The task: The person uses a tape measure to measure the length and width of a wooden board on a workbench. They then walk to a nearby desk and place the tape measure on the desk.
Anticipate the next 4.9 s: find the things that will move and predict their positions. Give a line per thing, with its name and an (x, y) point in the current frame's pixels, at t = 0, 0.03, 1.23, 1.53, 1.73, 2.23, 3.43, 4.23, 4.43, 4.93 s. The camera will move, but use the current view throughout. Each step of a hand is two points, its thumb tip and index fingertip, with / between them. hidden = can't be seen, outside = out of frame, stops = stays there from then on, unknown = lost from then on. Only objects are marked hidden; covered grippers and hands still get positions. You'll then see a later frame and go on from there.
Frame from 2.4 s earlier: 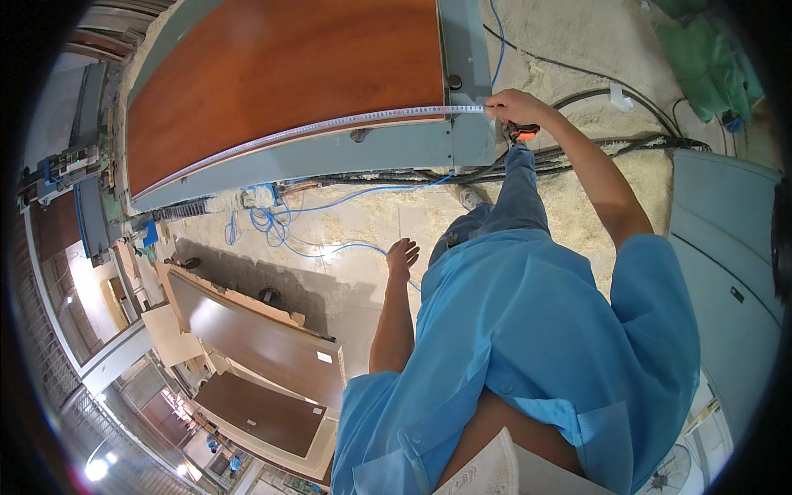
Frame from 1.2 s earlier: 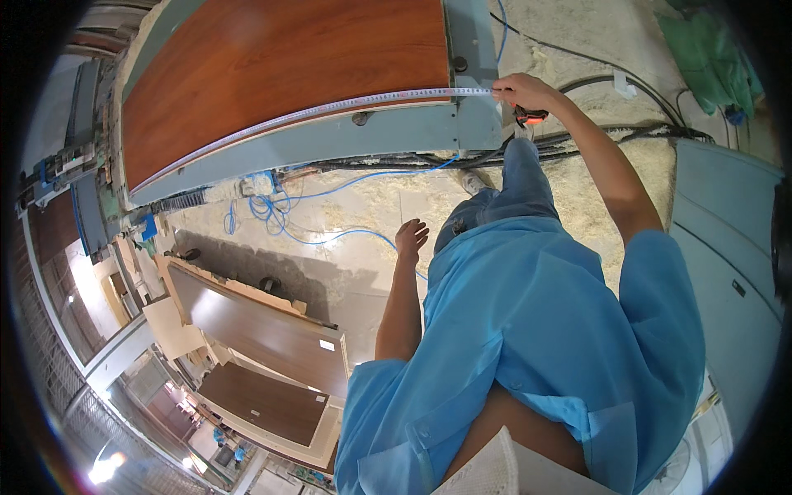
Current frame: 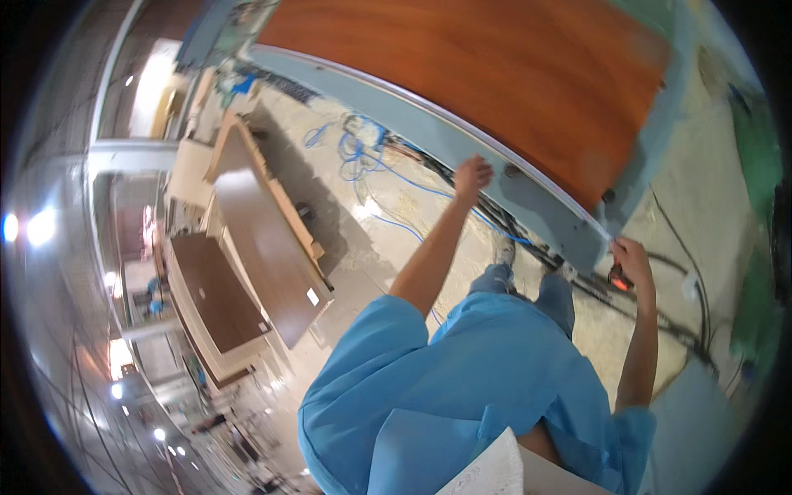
left hand: (476, 157)/(483, 158) (473, 153)/(479, 153) (459, 121)/(459, 126) stops

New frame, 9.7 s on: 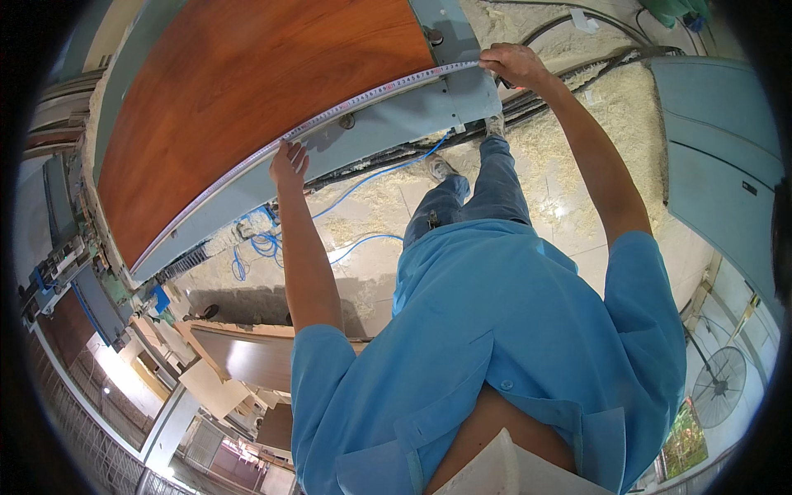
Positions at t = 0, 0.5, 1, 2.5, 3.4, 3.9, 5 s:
black and orange tape measure: (511, 82) (513, 83) (524, 96) (459, 214) (419, 220) (373, 164) (367, 142)
left hand: (282, 141)/(291, 143) (282, 141)/(290, 143) (283, 145)/(289, 143) (213, 228)/(220, 224) (414, 163)/(427, 179) (405, 118)/(394, 126) (405, 100)/(383, 115)
right hand: (483, 65)/(486, 61) (484, 64)/(486, 61) (488, 78)/(491, 77) (412, 202)/(419, 202) (416, 186)/(405, 184) (439, 218)/(434, 223) (459, 110)/(468, 97)

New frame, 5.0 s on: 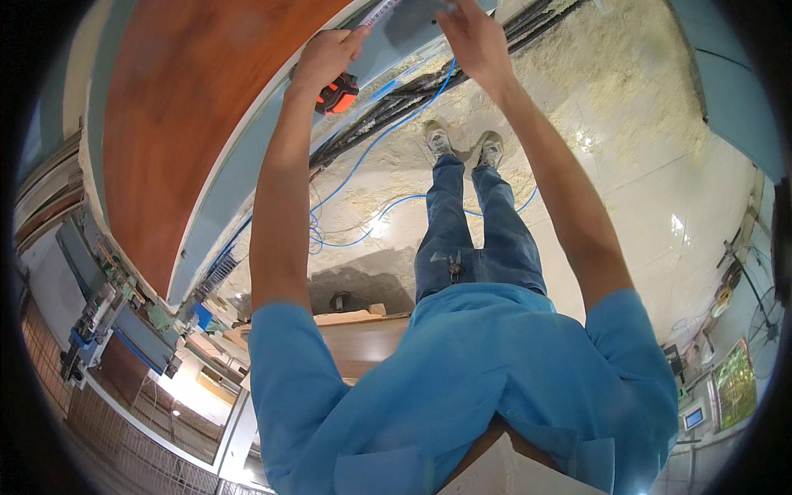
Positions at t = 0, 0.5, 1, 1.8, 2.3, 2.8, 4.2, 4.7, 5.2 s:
black and orange tape measure: (335, 94) (327, 112) (314, 116) (313, 112) (311, 111) (312, 110) (314, 106) (324, 118) (521, 219)
left hand: (368, 31)/(350, 58) (350, 60)/(350, 79) (320, 61)/(315, 82) (313, 59)/(313, 78) (314, 58)/(314, 77) (314, 58)/(315, 77) (310, 55)/(311, 72) (336, 65)/(331, 83) (527, 173)/(530, 183)
right hand: (439, 20)/(448, 4) outside outside outside outside outside outside (416, 2)/outside (554, 205)/(521, 197)

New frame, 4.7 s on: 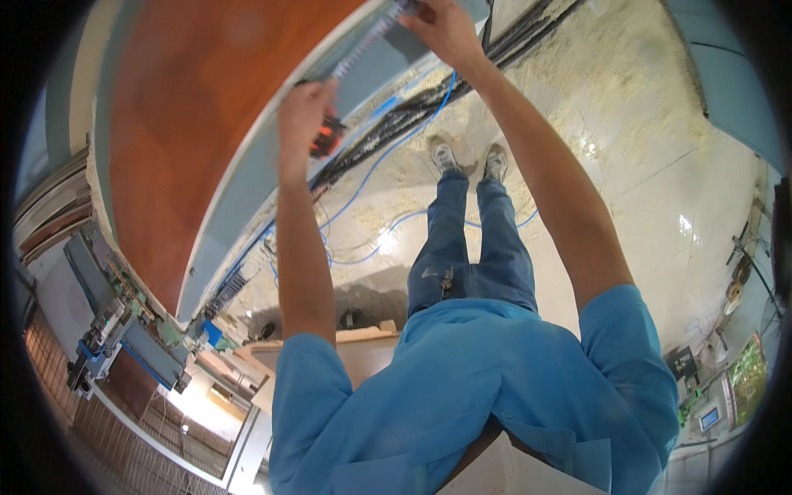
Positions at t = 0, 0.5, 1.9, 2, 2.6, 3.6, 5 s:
black and orange tape measure: (325, 136) (528, 231) (733, 277) (735, 277) hidden hidden hidden
left hand: (335, 83)/(332, 101) (531, 183)/(534, 193) (736, 267)/(726, 275) (737, 267)/(728, 277) unknown
right hand: (410, 17)/(419, 3) (559, 214)/(525, 208) (741, 277)/(733, 280) (742, 276)/(735, 279) unknown

